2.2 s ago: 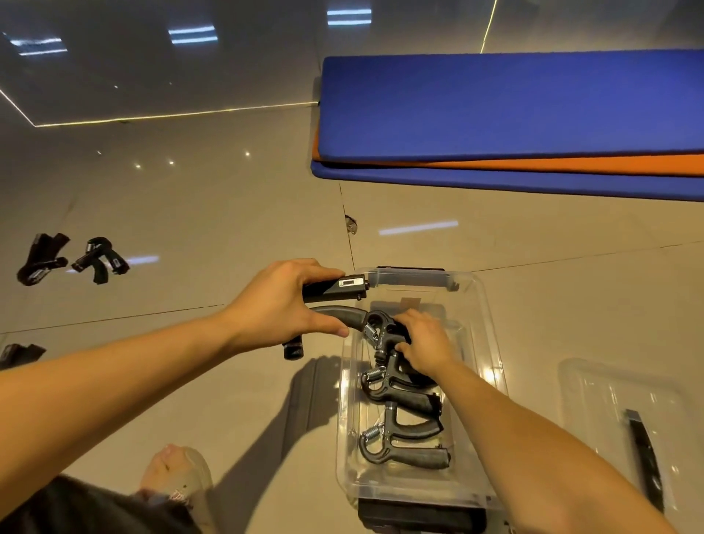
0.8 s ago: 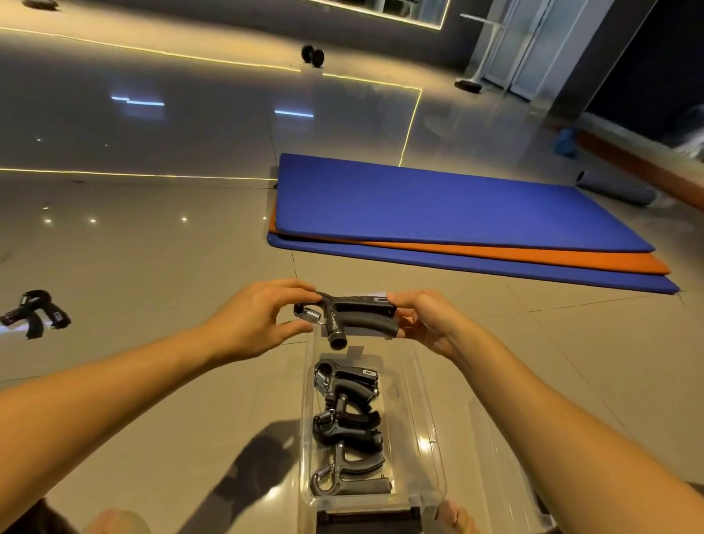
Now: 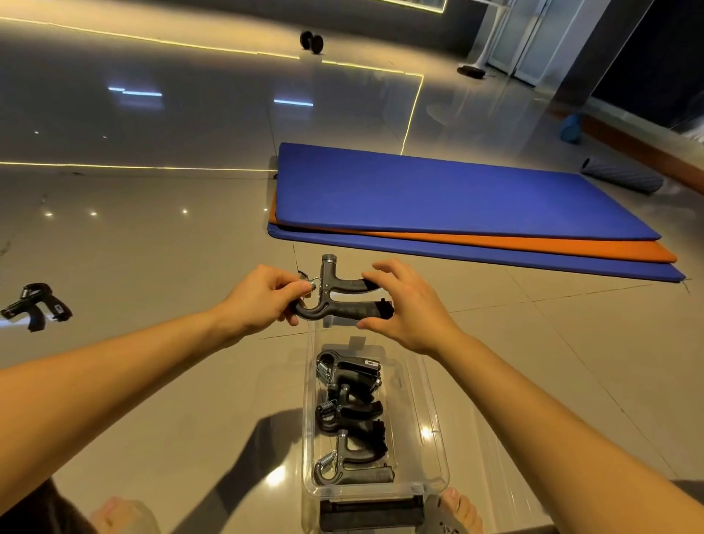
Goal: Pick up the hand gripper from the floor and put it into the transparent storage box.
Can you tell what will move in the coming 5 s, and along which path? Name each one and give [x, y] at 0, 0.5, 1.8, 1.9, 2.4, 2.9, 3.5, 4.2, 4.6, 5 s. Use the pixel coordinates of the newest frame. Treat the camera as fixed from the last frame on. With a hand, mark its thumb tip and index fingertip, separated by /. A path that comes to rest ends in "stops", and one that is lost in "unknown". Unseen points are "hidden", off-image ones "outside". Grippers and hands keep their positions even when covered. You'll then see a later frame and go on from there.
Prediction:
black and gray hand gripper: [341, 298] [359, 367] [348, 404] [352, 413] stops
left hand: [310, 282]/[311, 299] [311, 383]/[309, 334] [291, 409]/[290, 341] [258, 402]/[258, 336] outside outside outside outside outside outside
right hand: [356, 319]/[362, 269] [384, 388]/[382, 350] [340, 375]/[351, 353] [315, 358]/[325, 337] outside outside outside outside outside outside/[42, 386]

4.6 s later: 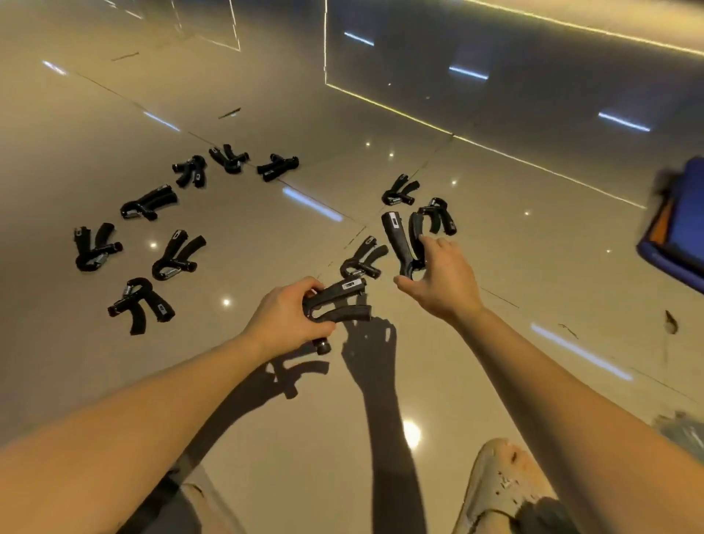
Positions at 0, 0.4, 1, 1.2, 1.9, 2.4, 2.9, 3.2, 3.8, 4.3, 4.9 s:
black and gray hand gripper: [330, 307] [601, 383] outside outside outside outside outside outside outside outside outside
black and gray hand gripper: [408, 246] outside hidden hidden outside outside outside outside outside outside outside
left hand: [336, 327]/[331, 295] [578, 407]/[580, 344] outside outside outside outside outside outside outside outside outside
right hand: [393, 275]/[419, 235] outside outside outside outside outside outside outside outside outside outside

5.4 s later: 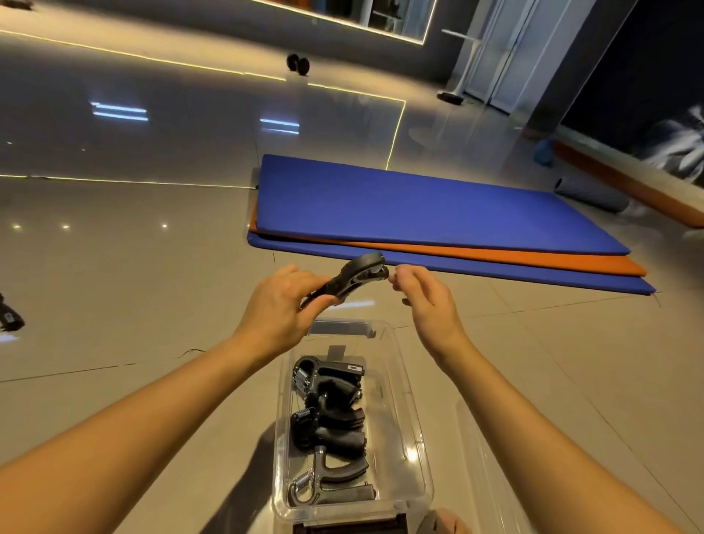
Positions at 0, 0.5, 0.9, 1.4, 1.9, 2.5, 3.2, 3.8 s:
black and gray hand gripper: [345, 280] [369, 280] [355, 316] [329, 421] [320, 481] [325, 482] outside hidden
left hand: [334, 295]/[338, 285] [360, 307]/[364, 295] [346, 328]/[352, 283] [300, 424]/[290, 356] [286, 451]/[286, 362] [290, 447]/[292, 359] [25, 479]/[41, 425] outside
right hand: [399, 270]/[389, 269] [349, 289]/[375, 261] [348, 341]/[360, 290] [334, 444]/[339, 405] [324, 501]/[326, 464] [329, 478]/[330, 462] [126, 393]/[133, 385] outside

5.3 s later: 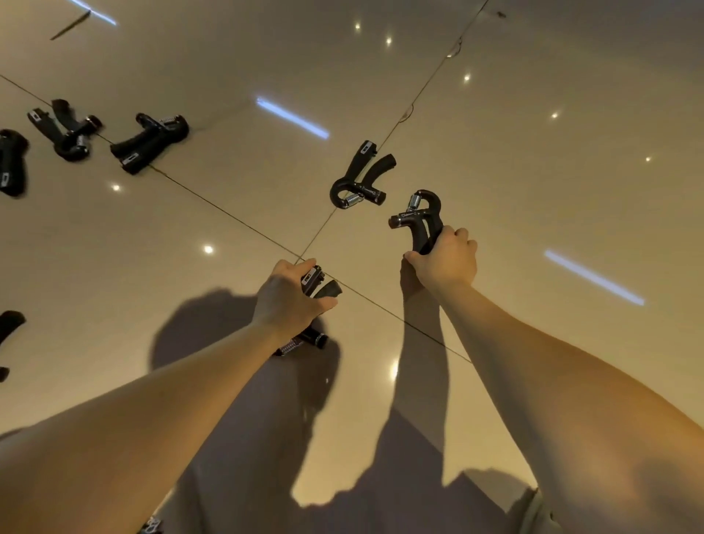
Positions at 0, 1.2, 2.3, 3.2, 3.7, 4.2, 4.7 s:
black and gray hand gripper: [422, 224] hidden hidden hidden hidden hidden outside

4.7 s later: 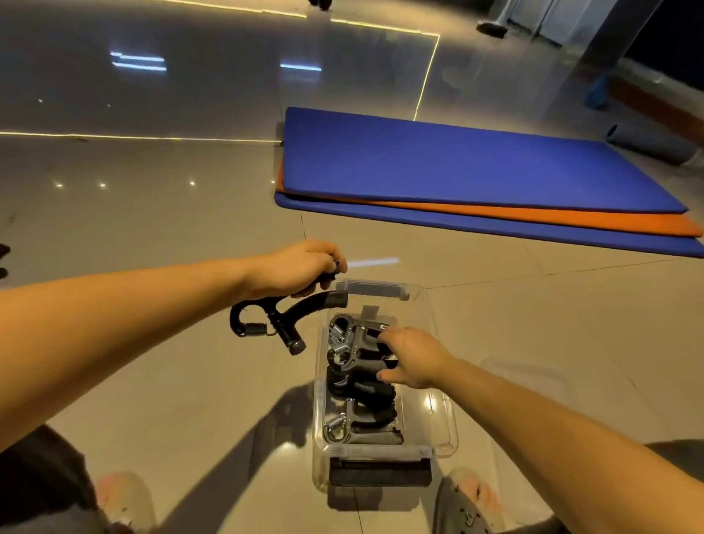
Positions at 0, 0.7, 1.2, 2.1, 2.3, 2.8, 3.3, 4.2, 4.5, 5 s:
black and gray hand gripper: [286, 310] [308, 317] [333, 339] [369, 277] [371, 272] [372, 248] [355, 271] [358, 418] stops
black and gray hand gripper: [361, 350] [355, 371] [364, 366] [361, 372] stops
left hand: [328, 262]/[344, 273] [323, 268]/[329, 268] [340, 279]/[346, 280] [359, 304]/[354, 261] [344, 294]/[353, 252] [342, 242]/[347, 236] [324, 250]/[324, 265] [326, 423]/[327, 337] stops
right hand: [377, 372]/[384, 349] [369, 383]/[374, 362] [364, 335]/[373, 326] [402, 261]/[393, 266] [402, 260]/[396, 268] [407, 230]/[401, 246] [360, 297]/[364, 249] [374, 434]/[366, 396] [381, 437]/[365, 402] [376, 424]/[370, 391]

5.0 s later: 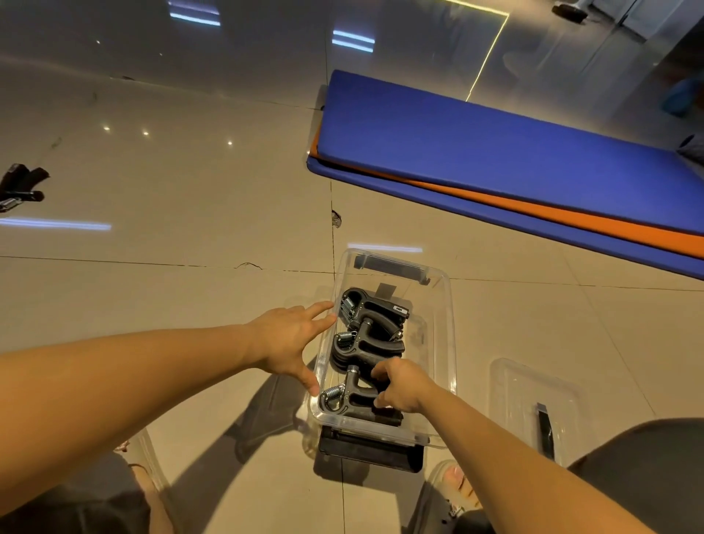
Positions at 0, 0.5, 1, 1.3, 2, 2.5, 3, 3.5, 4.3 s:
black and gray hand gripper: [356, 396] [348, 412] hidden hidden hidden hidden hidden hidden hidden
black and gray hand gripper: [21, 187] [21, 187] [21, 187] [21, 187] [21, 187] [18, 187] [24, 190] [1, 201] outside
left hand: [323, 393]/[339, 308] [233, 330]/[245, 277] outside outside outside outside outside outside outside
right hand: [374, 402]/[373, 369] [321, 317]/[337, 283] outside outside outside outside/[27, 173] outside/[33, 181] outside/[4, 195] outside

